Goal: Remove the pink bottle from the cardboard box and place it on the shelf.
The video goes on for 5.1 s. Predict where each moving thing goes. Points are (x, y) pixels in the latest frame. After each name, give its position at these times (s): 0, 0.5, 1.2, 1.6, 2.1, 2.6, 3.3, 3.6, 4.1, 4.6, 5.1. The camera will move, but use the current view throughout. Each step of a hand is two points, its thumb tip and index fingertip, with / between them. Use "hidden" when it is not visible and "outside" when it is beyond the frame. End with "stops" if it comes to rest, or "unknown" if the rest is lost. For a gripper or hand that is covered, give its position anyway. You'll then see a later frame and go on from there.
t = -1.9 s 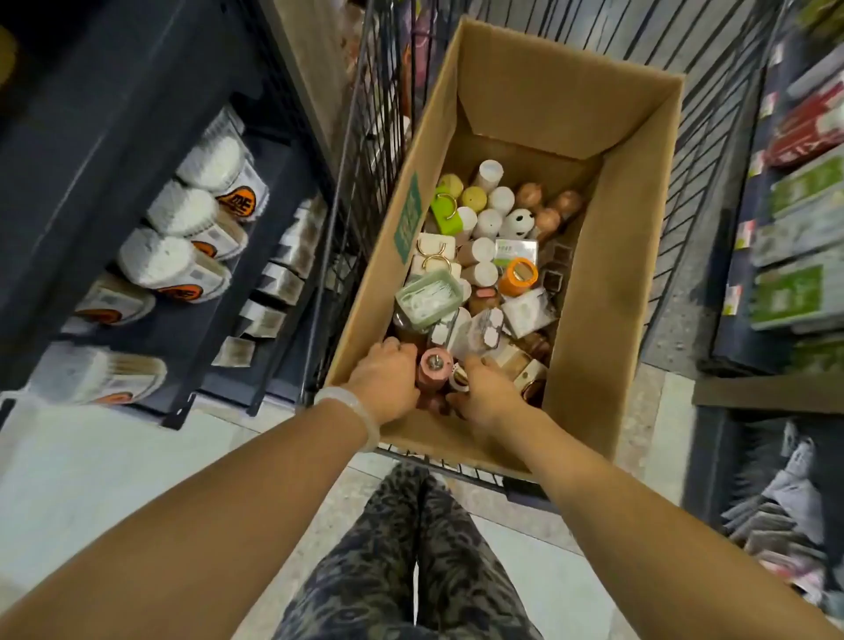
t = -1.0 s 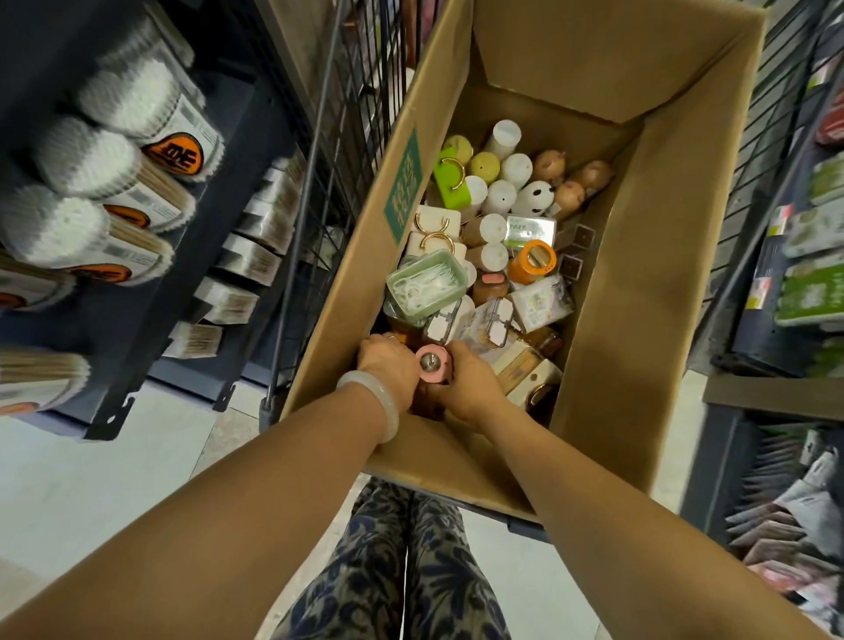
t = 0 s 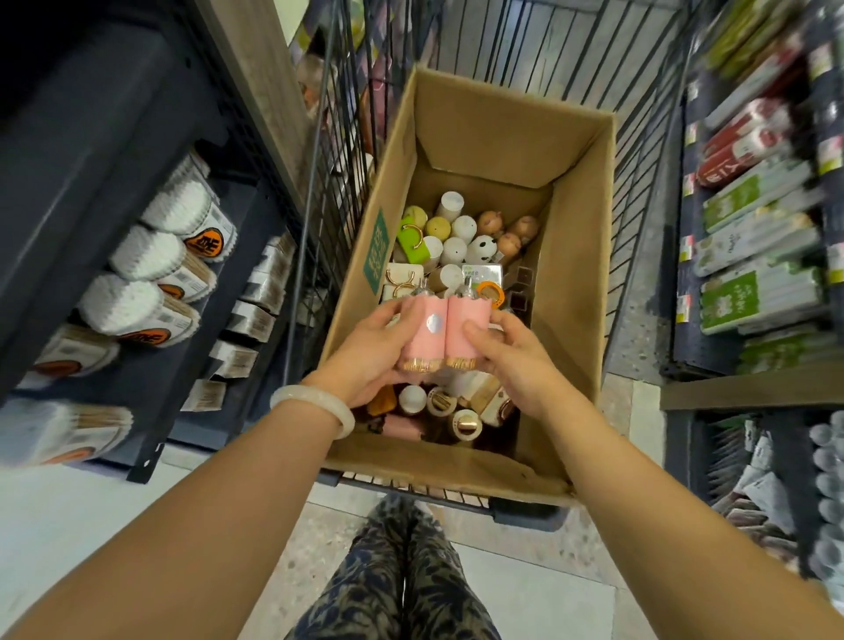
pink toothpick bottle with silver top: (467, 329) (493, 310) hidden hidden hidden hidden hidden hidden hidden hidden hidden
left hand: (426, 303)/(427, 298) (458, 347)/(425, 285) outside unknown
right hand: (461, 330)/(465, 316) (471, 333)/(490, 282) outside unknown

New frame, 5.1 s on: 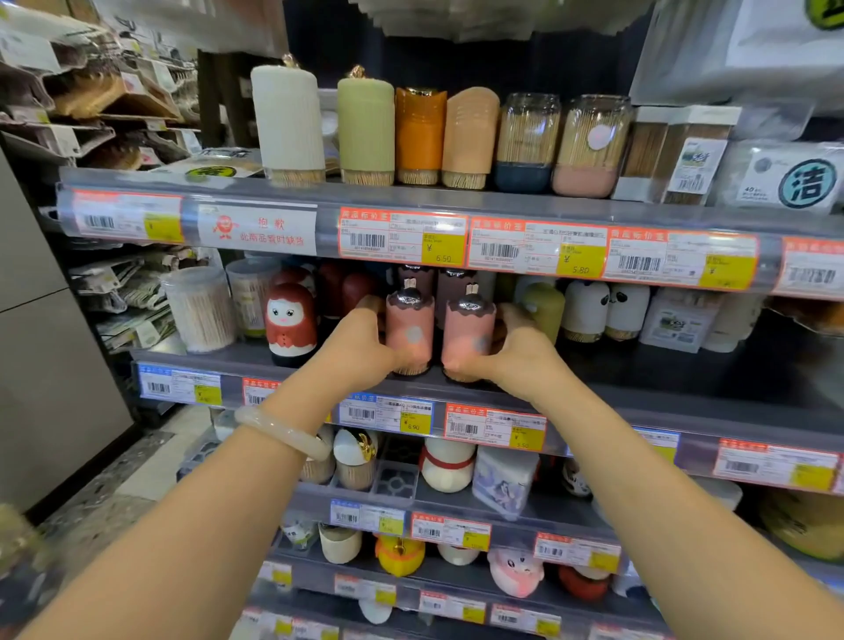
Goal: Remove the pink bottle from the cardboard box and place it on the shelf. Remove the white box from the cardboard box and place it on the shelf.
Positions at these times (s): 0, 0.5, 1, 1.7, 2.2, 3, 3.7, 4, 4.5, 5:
pink toothpick bottle with silver top: (468, 337) (455, 334) (451, 327) (448, 329) (447, 335) (472, 347) hidden hidden hidden hidden
pink toothpick bottle with silver top: (409, 331) (405, 330) (401, 325) (401, 326) (398, 331) (425, 346) hidden hidden hidden hidden
left hand: (426, 349)/(401, 316) (420, 361)/(399, 321) (415, 359)/(398, 316) (412, 355)/(391, 314) (404, 364)/(385, 325) (631, 502)/(651, 426) outside outside outside outside
right hand: (444, 362)/(471, 316) (433, 368)/(461, 321) (428, 363)/(459, 320) (432, 358)/(457, 319) (433, 369)/(457, 330) (682, 462)/(679, 397) outside outside outside outside

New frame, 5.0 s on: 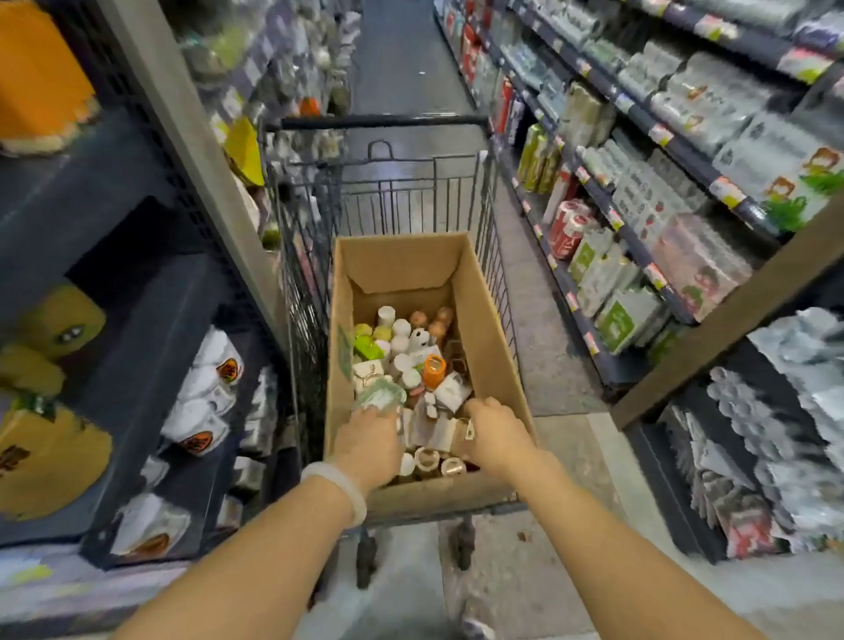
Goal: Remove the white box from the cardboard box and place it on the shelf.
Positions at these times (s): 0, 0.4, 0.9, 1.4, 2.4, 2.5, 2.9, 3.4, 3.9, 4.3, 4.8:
pale green floss pick case: (380, 397) (380, 397) (380, 397) (377, 396) (385, 369) (382, 365) (372, 368) stops
white toothpick box with clear lid: hidden (403, 425) (403, 425) (403, 425) (403, 425) (403, 425) (403, 425) (403, 425) (412, 397) (382, 419) (382, 443)
white toothpick box with clear lid: hidden (426, 419) (426, 419) (426, 419) (426, 419) (426, 419) (426, 419) (423, 415) (425, 417) (426, 419) (404, 424)
left hand: (399, 439)/(394, 412) (391, 441)/(375, 414) (397, 429)/(380, 425) (393, 413)/(363, 414) (382, 379)/(382, 386) (380, 376)/(382, 383) (368, 380)/(370, 395) (374, 415)/(370, 413) (417, 390)/(403, 375) (386, 411)/(369, 412) (385, 428)/(365, 432)
right hand: (462, 438)/(464, 409) (452, 429)/(449, 403) (429, 419)/(430, 400) (386, 392)/(395, 383) (414, 366)/(415, 363) (423, 372)/(424, 368) (431, 407)/(438, 391) (423, 412)/(441, 398) (423, 381)/(413, 367) (414, 427)/(417, 405) (392, 446)/(391, 408)

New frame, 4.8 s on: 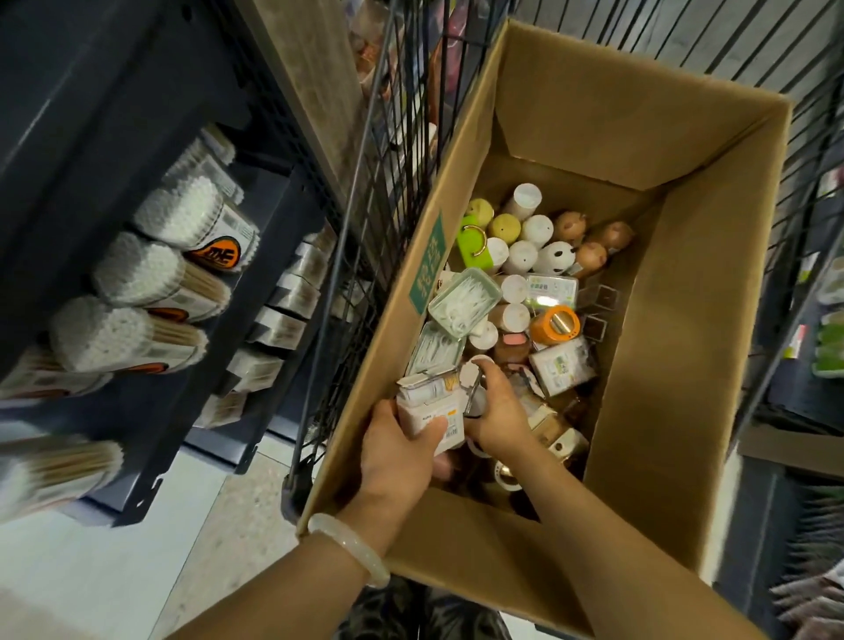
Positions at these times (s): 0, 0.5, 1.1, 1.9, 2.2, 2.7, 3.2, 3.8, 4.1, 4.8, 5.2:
white toothpick box with clear lid: (433, 410) (466, 381) (511, 479) outside outside hidden hidden hidden hidden hidden hidden
white toothpick box with clear lid: (475, 389) (553, 372) (688, 502) outside hidden hidden hidden hidden hidden hidden hidden
left hand: (441, 417)/(413, 400) (472, 389)/(457, 372) (518, 519)/(506, 478) outside unknown
right hand: (444, 419)/(467, 361) (564, 390)/(557, 334) (679, 516)/(639, 405) outside unknown

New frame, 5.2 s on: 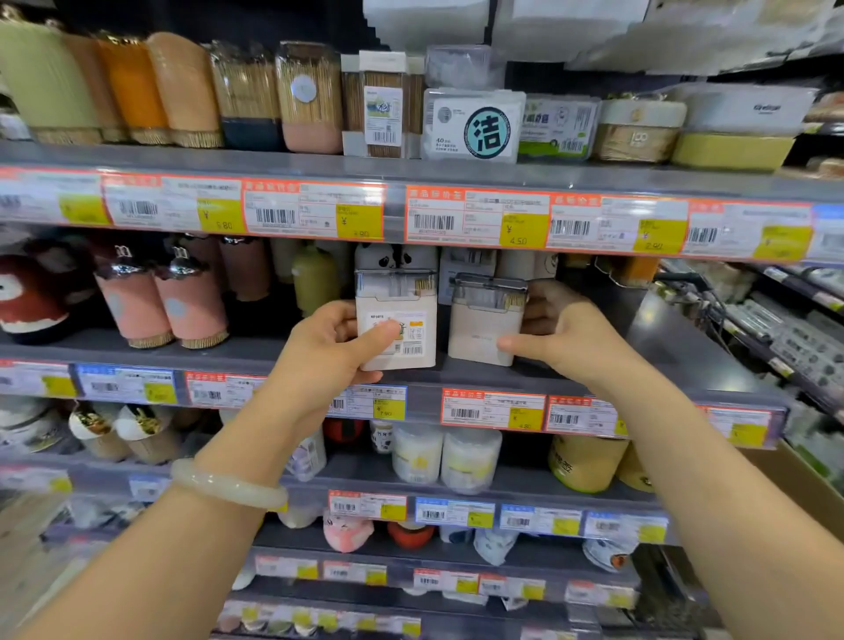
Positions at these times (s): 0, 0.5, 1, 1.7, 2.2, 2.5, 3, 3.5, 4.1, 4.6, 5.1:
white toothpick box with clear lid: (397, 319) (395, 319) (434, 317) (467, 308) (465, 321) (501, 329) (501, 330) (483, 327) (479, 327) (466, 326) (428, 318)
white toothpick box with clear lid: (485, 319) (465, 297) hidden hidden (452, 277) stops
left hand: (393, 319)/(386, 310) (391, 318)/(384, 305) (427, 319)/(421, 302) (436, 336)/(454, 303) (449, 353)/(441, 319) (482, 356)/(476, 349) (479, 357)/(480, 321) (454, 337)/(463, 322) (451, 334)/(462, 326) (442, 330)/(427, 311) (424, 346)/(413, 309)
right hand: (495, 341)/(505, 296) (466, 315)/(486, 280) (454, 320)/(459, 303) (481, 317)/(487, 294) (482, 322)/(485, 308) (463, 331)/(491, 292) (501, 367)/(503, 310) (503, 356)/(494, 313) (499, 350)/(485, 314) (465, 362)/(486, 321) (487, 306)/(502, 279)

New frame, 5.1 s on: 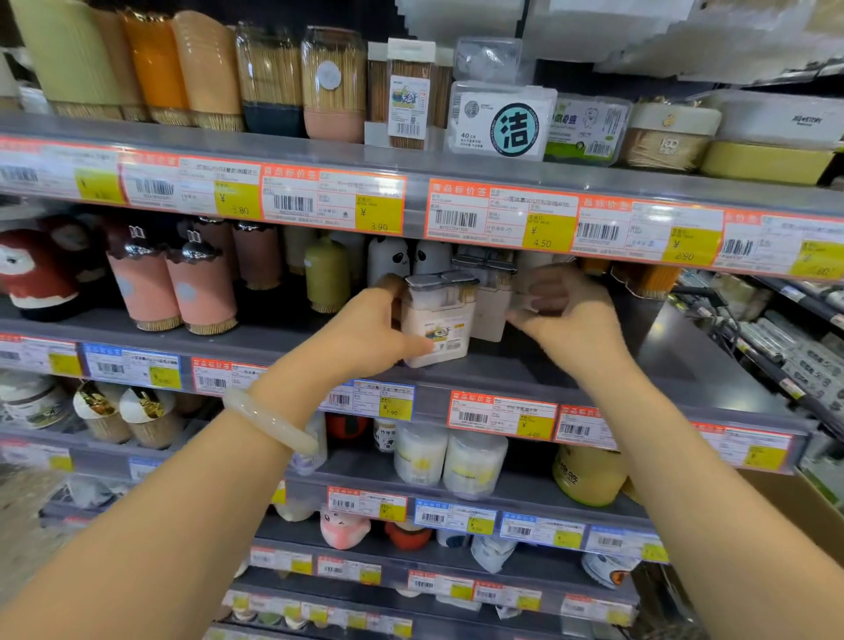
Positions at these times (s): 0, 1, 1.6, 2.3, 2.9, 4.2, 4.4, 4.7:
white toothpick box with clear lid: (439, 318) (415, 309) (388, 309) (480, 323) (478, 315) (474, 309) stops
white toothpick box with clear lid: (489, 298) (477, 318) (493, 306) (487, 276) stops
left hand: (434, 347)/(425, 308) (406, 324)/(399, 287) (372, 333)/(379, 290) (461, 337)/(459, 298) (464, 324)/(455, 304) (470, 339)/(440, 271) (526, 358)/(515, 270) (631, 438)/(652, 349)
right hand: (501, 309)/(518, 282) (455, 340)/(482, 265) (500, 321)/(516, 269) (520, 330)/(511, 275) (487, 333)/(488, 317) (526, 352)/(542, 301) (546, 360)/(558, 305) (658, 426)/(637, 378)

